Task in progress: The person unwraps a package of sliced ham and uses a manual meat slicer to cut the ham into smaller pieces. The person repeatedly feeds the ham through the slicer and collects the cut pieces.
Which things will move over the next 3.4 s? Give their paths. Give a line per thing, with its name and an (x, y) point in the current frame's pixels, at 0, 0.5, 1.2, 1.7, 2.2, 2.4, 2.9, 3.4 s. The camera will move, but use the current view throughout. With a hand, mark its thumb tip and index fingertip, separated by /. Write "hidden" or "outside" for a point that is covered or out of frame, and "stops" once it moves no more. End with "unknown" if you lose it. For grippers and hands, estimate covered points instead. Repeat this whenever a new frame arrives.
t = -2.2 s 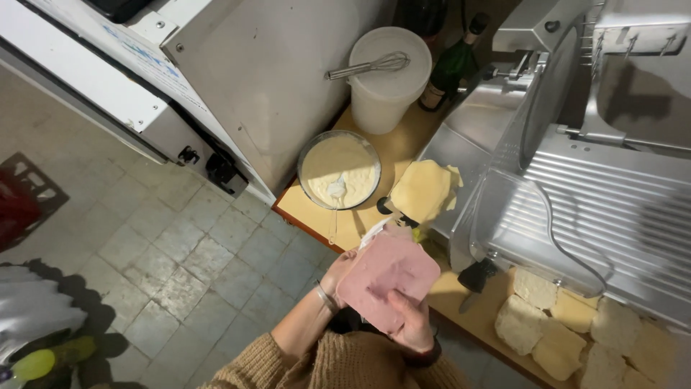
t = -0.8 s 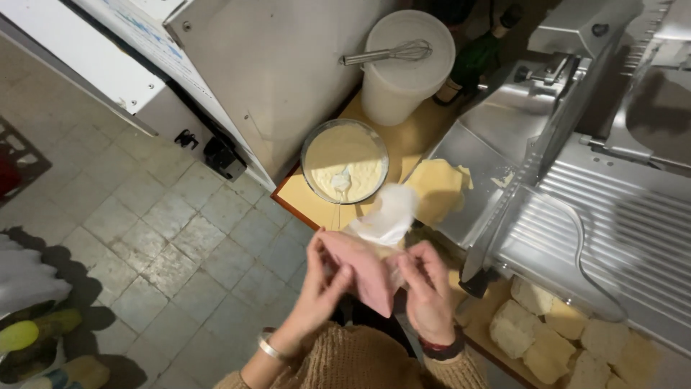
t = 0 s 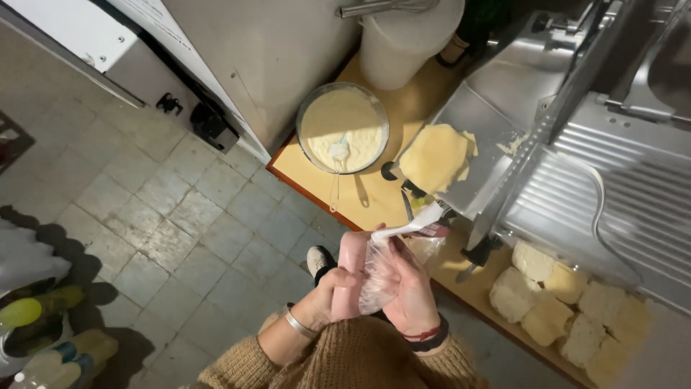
pink block of ham: (352, 276) (374, 290) (359, 269) (353, 262) (346, 251) (332, 220) (336, 234) (342, 230)
clear plastic wrapper with white label: (397, 254) (421, 260) (415, 234) (410, 215) (405, 211) (397, 227) (368, 254) (380, 239)
left hand: (354, 281)/(380, 225) (352, 291)/(395, 244) (380, 305)/(341, 211) (352, 274)/(370, 210) (343, 271)/(371, 203) (350, 265)/(327, 178) (350, 270)/(353, 187) (331, 217)/(347, 208)
right hand: (395, 243)/(378, 227) (421, 259)/(403, 250) (386, 261)/(383, 243) (411, 230)/(386, 216) (421, 225)/(406, 209) (417, 245)/(470, 221) (357, 221)/(356, 223) (394, 205)/(378, 208)

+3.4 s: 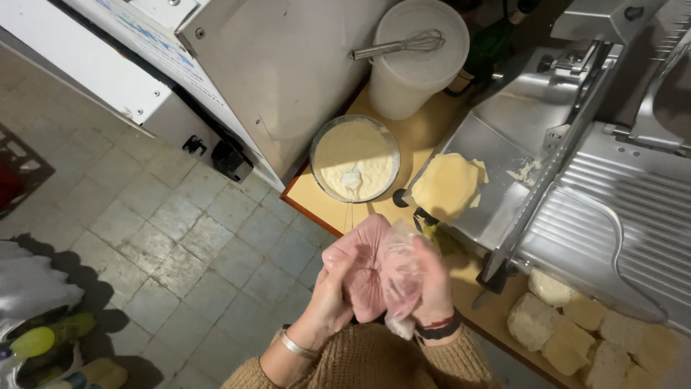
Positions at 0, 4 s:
pink block of ham: (365, 268) (528, 218)
clear plastic wrapper with white label: (402, 276) (418, 49)
right hand: (413, 240)/(398, 244) (674, 166)/(680, 150)

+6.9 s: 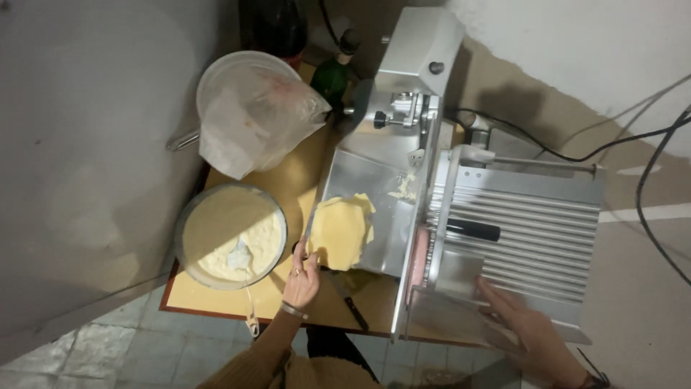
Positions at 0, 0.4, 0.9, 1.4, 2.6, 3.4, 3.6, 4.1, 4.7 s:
pink block of ham: (420, 257) (420, 257) (427, 221) (433, 210) (441, 163) (435, 167) (424, 220) (417, 247) (417, 247)
ribbed metal slicer carriage: (513, 243) (511, 244) (517, 207) (527, 191) (529, 150) (527, 150) (521, 204) (516, 230) (516, 230)
spiked slicer clamp with black handle: (451, 227) (451, 227) (451, 227) (451, 227) (470, 127) (466, 132) (457, 182) (451, 210) (451, 210)
thin ham slice: hidden hidden hidden hidden (404, 175) (349, 187) (352, 235) (342, 233) (336, 228)
left hand: (308, 265)/(312, 250) (314, 263)/(318, 241) (378, 207)/(386, 198) (401, 187)/(413, 189) (385, 158)/(402, 161) (342, 182)/(351, 166) (343, 226)/(355, 211) (335, 243)/(330, 211) (357, 305)/(363, 290)
right hand: (487, 335)/(476, 275) (486, 328)/(477, 272) (498, 293)/(479, 236) (503, 279)/(488, 239) (501, 224)/(491, 189) (499, 226)/(490, 203) (496, 281)/(484, 244) (440, 350)/(455, 326) unknown

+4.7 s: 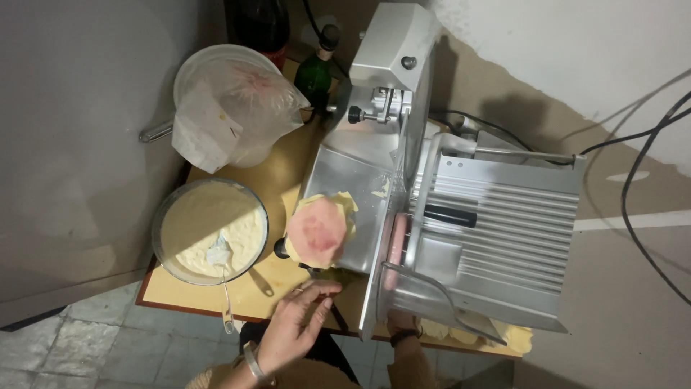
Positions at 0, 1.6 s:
left hand: (328, 301)/(335, 287) (348, 230)/(353, 223)

